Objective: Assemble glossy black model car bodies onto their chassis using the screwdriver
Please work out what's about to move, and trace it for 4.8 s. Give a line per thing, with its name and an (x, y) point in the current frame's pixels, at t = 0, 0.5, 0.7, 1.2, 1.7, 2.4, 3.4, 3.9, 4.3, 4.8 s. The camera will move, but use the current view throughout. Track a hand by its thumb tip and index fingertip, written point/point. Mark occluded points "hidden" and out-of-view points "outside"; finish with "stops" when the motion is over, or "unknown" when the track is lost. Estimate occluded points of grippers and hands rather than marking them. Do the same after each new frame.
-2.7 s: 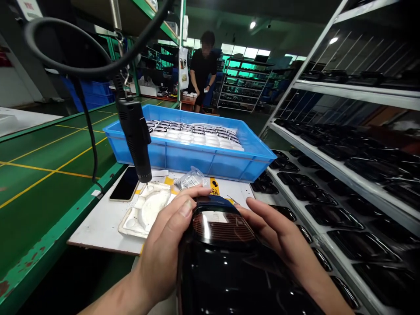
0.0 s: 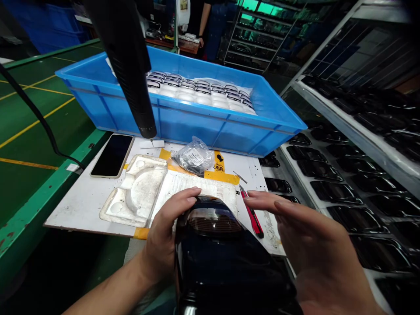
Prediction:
glossy black model car body: (222, 254) (219, 253) (221, 253) (222, 257) (224, 262) (231, 270) (229, 253) (225, 269) (220, 262) (219, 261)
left hand: (195, 230)/(195, 203) (189, 234)/(199, 226) (188, 230)/(197, 222) (187, 231)/(195, 219) (198, 237)/(202, 210) (205, 240)/(210, 215) (203, 230)/(210, 208) (199, 241)/(204, 215) (189, 230)/(200, 210) (171, 249)/(167, 223)
right hand: outside/(281, 208) outside/(299, 214) outside/(298, 213) outside/(295, 217) outside/(278, 215) (248, 241)/(228, 231) (213, 209)/(204, 193) outside/(242, 238) outside/(242, 235) (254, 302)/(241, 252)

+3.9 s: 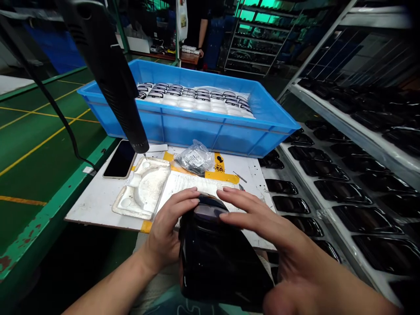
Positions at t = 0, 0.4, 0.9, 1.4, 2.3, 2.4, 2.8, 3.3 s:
glossy black model car body: (217, 245) (212, 240) (213, 241) (207, 250) (237, 262) (237, 258) (224, 227) (211, 209)
left hand: (197, 227)/(200, 202) (188, 217)/(197, 199) (173, 238)/(170, 213) (206, 273)/(206, 231) (246, 314)/(226, 217) (245, 309)/(229, 219) (237, 273)/(204, 197) (217, 244)/(194, 186)
right hand: outside/(228, 216) outside/(230, 216) (242, 273)/(231, 232) (234, 292)/(232, 293) (272, 264)/(255, 262) (269, 260)/(252, 255) (236, 273)/(227, 212) (202, 241)/(206, 202)

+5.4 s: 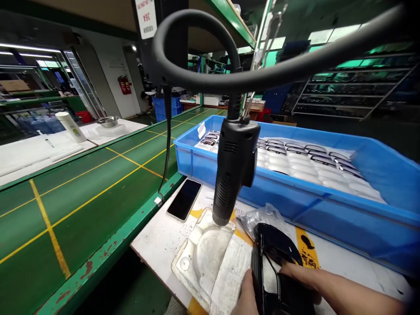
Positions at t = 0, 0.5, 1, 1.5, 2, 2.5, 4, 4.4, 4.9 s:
glossy black model car body: hidden (287, 303) (289, 303) (288, 313) (290, 312) (290, 312) (289, 310) stops

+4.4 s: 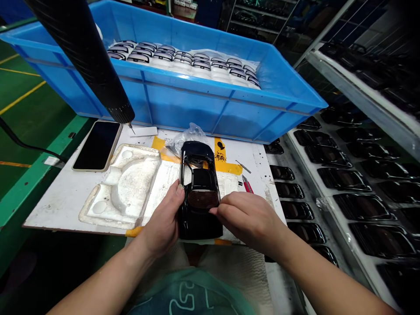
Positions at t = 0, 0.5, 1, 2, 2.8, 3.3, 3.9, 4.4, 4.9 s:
left hand: (185, 183)/(198, 172) (188, 186)/(197, 175) (197, 195)/(199, 180) (204, 227)/(201, 191) (206, 219)/(203, 187) stops
right hand: (218, 210)/(222, 218) (218, 211)/(223, 218) (220, 211)/(227, 218) (222, 239)/(225, 240) (227, 202)/(230, 202) (220, 225)/(221, 197) (203, 227)/(217, 193) (226, 240)/(229, 190) (213, 250)/(219, 202)

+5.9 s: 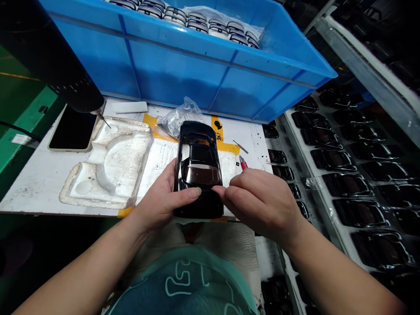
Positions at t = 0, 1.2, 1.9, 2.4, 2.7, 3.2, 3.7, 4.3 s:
left hand: (203, 190)/(199, 161) (204, 190)/(198, 161) (203, 189)/(198, 161) (203, 190)/(197, 161) (203, 178)/(199, 162) unknown
right hand: (220, 191)/(227, 198) (226, 185)/(237, 190) (216, 187)/(225, 193) (225, 188)/(233, 190) (215, 189)/(223, 191) unknown

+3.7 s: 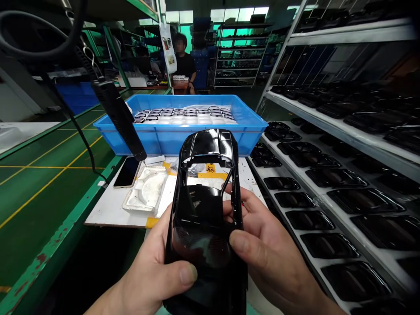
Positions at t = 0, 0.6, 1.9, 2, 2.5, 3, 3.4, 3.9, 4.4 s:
glossy black model car body: (207, 217) (189, 218) (192, 186) stops
left hand: (196, 268)/(204, 206) (184, 258)/(185, 203) (203, 189)/(191, 175) (202, 189)/(190, 176) (201, 189)/(190, 176) (199, 188)/(190, 176) (199, 188)/(191, 177) (191, 185)/(188, 176) (189, 183)/(188, 176)
right hand: (232, 237)/(222, 208) (211, 232)/(205, 187) (196, 190)/(199, 182) (196, 189)/(197, 181) (197, 192)/(196, 182) (195, 190)/(198, 183) (195, 192)/(200, 184) (208, 199)/(214, 203) (201, 200)/(206, 205)

